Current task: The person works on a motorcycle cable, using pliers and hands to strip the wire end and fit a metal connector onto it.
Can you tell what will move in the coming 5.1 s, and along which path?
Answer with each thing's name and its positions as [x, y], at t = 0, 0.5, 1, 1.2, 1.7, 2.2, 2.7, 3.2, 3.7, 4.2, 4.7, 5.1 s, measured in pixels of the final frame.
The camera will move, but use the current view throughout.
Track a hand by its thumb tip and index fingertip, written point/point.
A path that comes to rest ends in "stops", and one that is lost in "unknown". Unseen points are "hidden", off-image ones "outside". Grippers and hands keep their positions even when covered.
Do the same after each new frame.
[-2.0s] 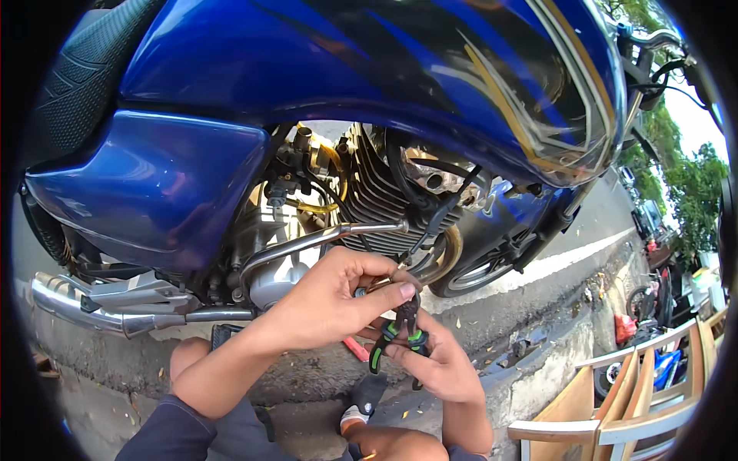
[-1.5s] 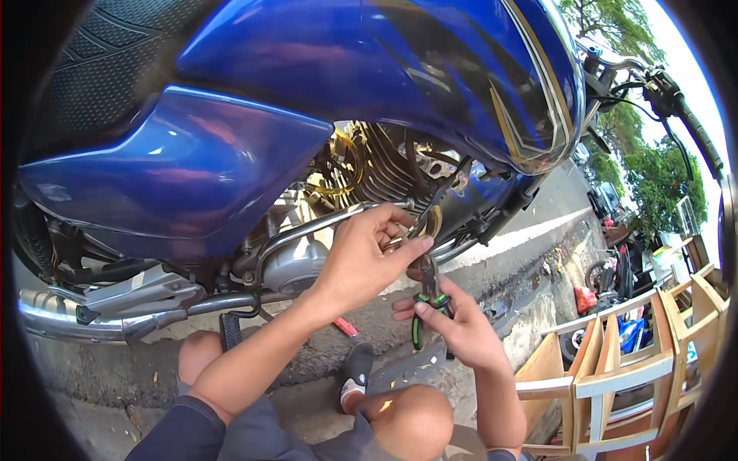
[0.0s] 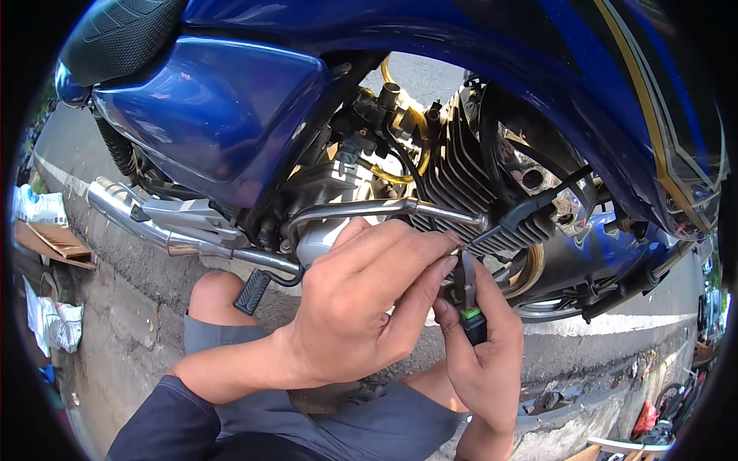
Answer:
green and black pliers: [469, 308] [474, 306] [468, 313] [469, 319] [475, 311] [478, 319] [468, 319] [468, 315] [479, 314] [479, 314] [471, 324] [465, 334]
metal elbow connector with round cap: hidden hidden hidden [395, 263] hidden hidden hidden hidden [393, 317] [396, 321] [393, 319] [390, 301]
left hand: [435, 264]/[445, 246] [453, 275]/[454, 256] [447, 276]/[449, 260] [444, 277]/[446, 260] [436, 276]/[452, 254] [445, 275]/[460, 252] [444, 277]/[453, 258] [446, 258]/[453, 265] [423, 245]/[445, 277] [431, 254]/[444, 285] [443, 268]/[450, 289] [439, 264]/[452, 274]
right hand: [444, 309]/[456, 242] [446, 302]/[459, 243] [435, 317]/[440, 304] [435, 325]/[436, 310] [456, 310]/[472, 244] [446, 314]/[458, 269] [433, 317]/[440, 282] [449, 330]/[463, 253] [477, 321]/[478, 233] [467, 318]/[469, 241] [450, 308]/[457, 271] [445, 337]/[466, 263]

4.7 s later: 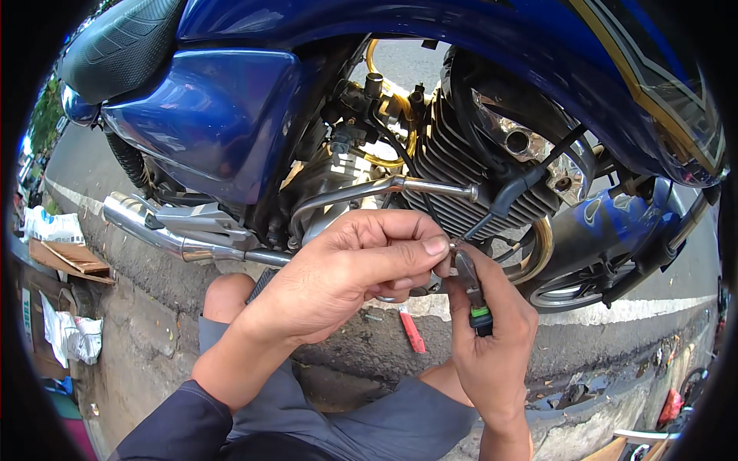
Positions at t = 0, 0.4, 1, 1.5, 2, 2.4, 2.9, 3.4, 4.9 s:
green and black pliers: [477, 305] [471, 315] [470, 304] [481, 301] [471, 344] [494, 301] [504, 302] [507, 305] [496, 302]
metal elbow connector with round cap: [390, 297] [386, 279] [380, 253] [408, 249] hidden hidden hidden hidden [406, 257]
left hand: [437, 241]/[448, 264] [432, 237]/[449, 250] [441, 253]/[445, 221] [441, 249]/[447, 227] [435, 229]/[450, 231] [435, 245]/[439, 220] [429, 262]/[443, 223] [425, 270]/[443, 222] [453, 252]/[458, 237]
right hand: [455, 290]/[459, 249] [450, 320]/[467, 240] [445, 312]/[456, 237] [466, 318]/[475, 232] [451, 358]/[460, 306] [481, 327]/[486, 268] [491, 330]/[497, 261] [496, 335]/[497, 262] [470, 313]/[472, 277]

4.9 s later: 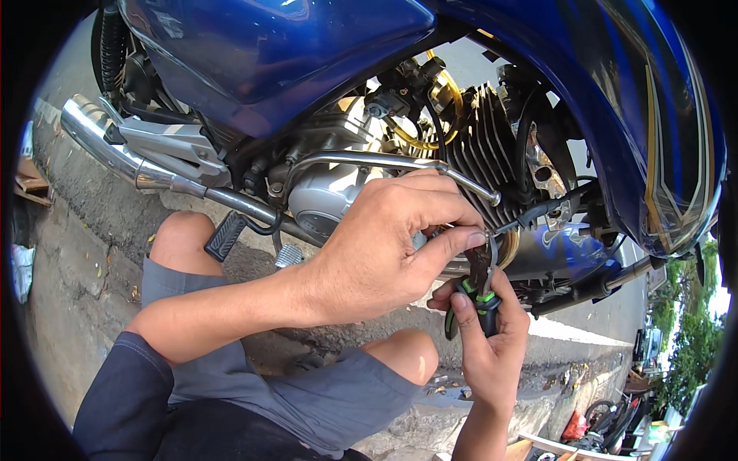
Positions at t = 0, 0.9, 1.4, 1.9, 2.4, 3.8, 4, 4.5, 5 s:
green and black pliers: [480, 292] [482, 292] [488, 288] [489, 288] [490, 286] [479, 290] [492, 289] [472, 270] [470, 281]
black cable with rubber sleeve: [537, 212] [536, 207] [535, 208] [535, 207] [536, 205] [539, 203] [534, 197] [530, 190] [531, 197]
metal elbow connector with round cap: [424, 236] [413, 231] [413, 234] [412, 237] [412, 240] hidden [412, 223] [413, 211] [412, 212]
left hand: [471, 242]/[477, 231] [464, 237]/[472, 225] [451, 238]/[477, 220] [454, 237]/[479, 219] [456, 238]/[477, 219] [465, 246]/[473, 223] [464, 236]/[468, 210] [475, 207]/[473, 208] [468, 207]/[464, 220]
right hand: [456, 296]/[461, 266] [468, 296]/[474, 259] [472, 301]/[486, 241] [473, 295]/[489, 236] [478, 294]/[483, 239] [465, 300]/[481, 237] [472, 296]/[498, 234] [455, 280]/[468, 235] [455, 290]/[463, 246]

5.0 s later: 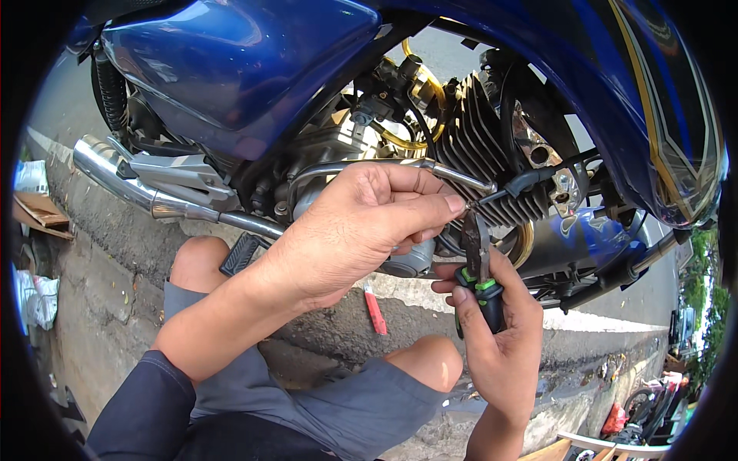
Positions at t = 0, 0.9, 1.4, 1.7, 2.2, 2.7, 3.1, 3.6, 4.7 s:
green and black pliers: [479, 280] [488, 282] [493, 282] [490, 284] [488, 285] [493, 287] [491, 287] [502, 286] [469, 299]
left hand: [459, 202]/[460, 216] [464, 217]/[464, 207] [455, 224]/[469, 204] [455, 224]/[466, 203] [457, 225]/[470, 205] [452, 227]/[470, 204] [448, 230]/[471, 205] [450, 236]/[459, 214] [453, 217]/[463, 219]
right hand: [463, 291]/[468, 245] [473, 295]/[475, 249] [478, 297]/[479, 254] [472, 299]/[473, 258] [469, 299]/[470, 257] [475, 303]/[473, 268] [465, 302]/[466, 264] [477, 294]/[478, 261] [455, 325]/[452, 259]

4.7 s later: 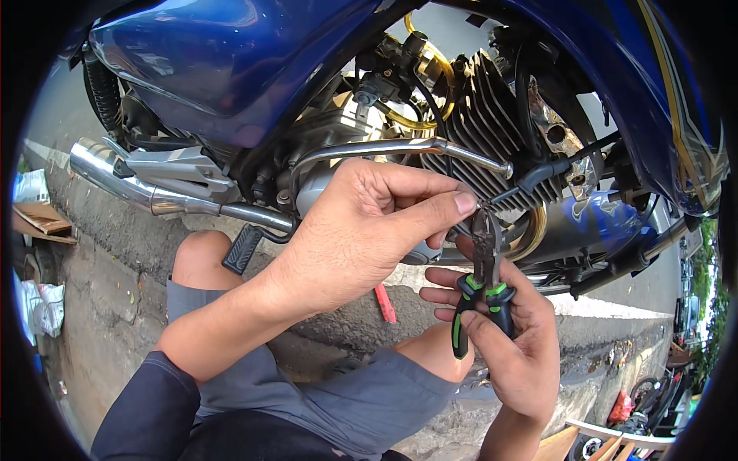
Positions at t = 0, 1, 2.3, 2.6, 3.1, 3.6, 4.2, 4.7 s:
green and black pliers: [484, 288] [505, 274] [491, 290] [488, 285] [484, 276] [528, 246] [502, 278] [474, 292]
black cable with rubber sleeve: [540, 174] [535, 170] [539, 178] [538, 178] [541, 176] [542, 182] [543, 182] [553, 194]
metal elbow connector with round cap: hidden hidden [400, 253] [398, 254] [396, 256] [398, 266] [411, 234] [421, 251]
left hand: [467, 201]/[477, 203] [464, 211]/[471, 194] [466, 203]/[473, 235] [473, 214]/[470, 242] [463, 197]/[476, 223] [463, 203]/[472, 236] [471, 232]/[475, 220] [476, 255]/[484, 225]
right hand: [470, 315]/[465, 245] [479, 294]/[467, 249] [476, 320]/[468, 246] [474, 305]/[469, 243] [461, 285]/[464, 233] [510, 231]/[525, 209] [480, 278]/[495, 229] [454, 304]/[501, 230]

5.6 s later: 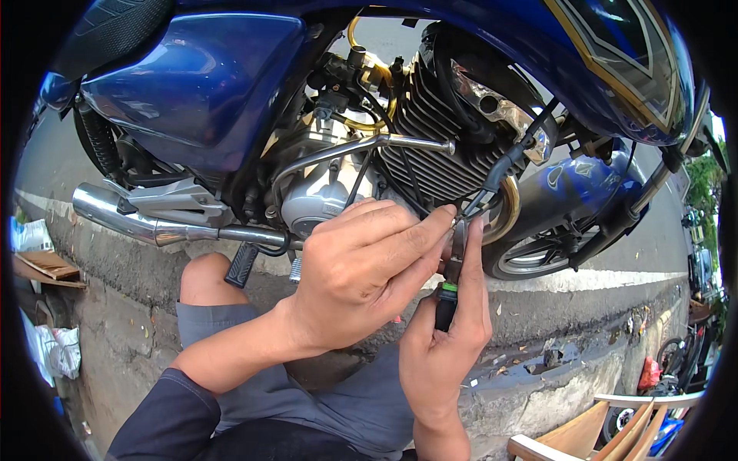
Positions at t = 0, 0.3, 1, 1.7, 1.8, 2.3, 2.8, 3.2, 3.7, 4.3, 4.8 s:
green and black pliers: [450, 284] [444, 287] [439, 285] [438, 282] [437, 281] [452, 286] [467, 298] [457, 298] [455, 301] [464, 296] [485, 289]
black cable with rubber sleeve: [502, 168] [500, 167] [498, 175] [494, 174] [493, 175] [500, 182] [510, 190] [509, 191] [512, 192] stops
metal elbow connector with round cap: hidden hidden hidden hidden hidden [399, 244] [437, 271] [452, 272] [455, 282] [460, 274] [471, 273]
left hand: [429, 238]/[452, 207] [427, 239]/[458, 212] [430, 253]/[455, 216] [427, 243]/[462, 218] [426, 243]/[462, 219] [455, 245]/[462, 224] [502, 224]/[483, 225] [503, 223]/[485, 225] [505, 225]/[489, 227] [510, 224]/[489, 228] [521, 222]/[494, 224]
right hand: [438, 298]/[482, 217] [428, 308]/[472, 228] [422, 299]/[479, 229] [423, 296]/[478, 231] [425, 289]/[480, 229] [435, 299]/[495, 233] [464, 319]/[499, 245] [435, 311]/[503, 252] [435, 319]/[509, 262] [462, 310]/[517, 246] [491, 297]/[524, 237]

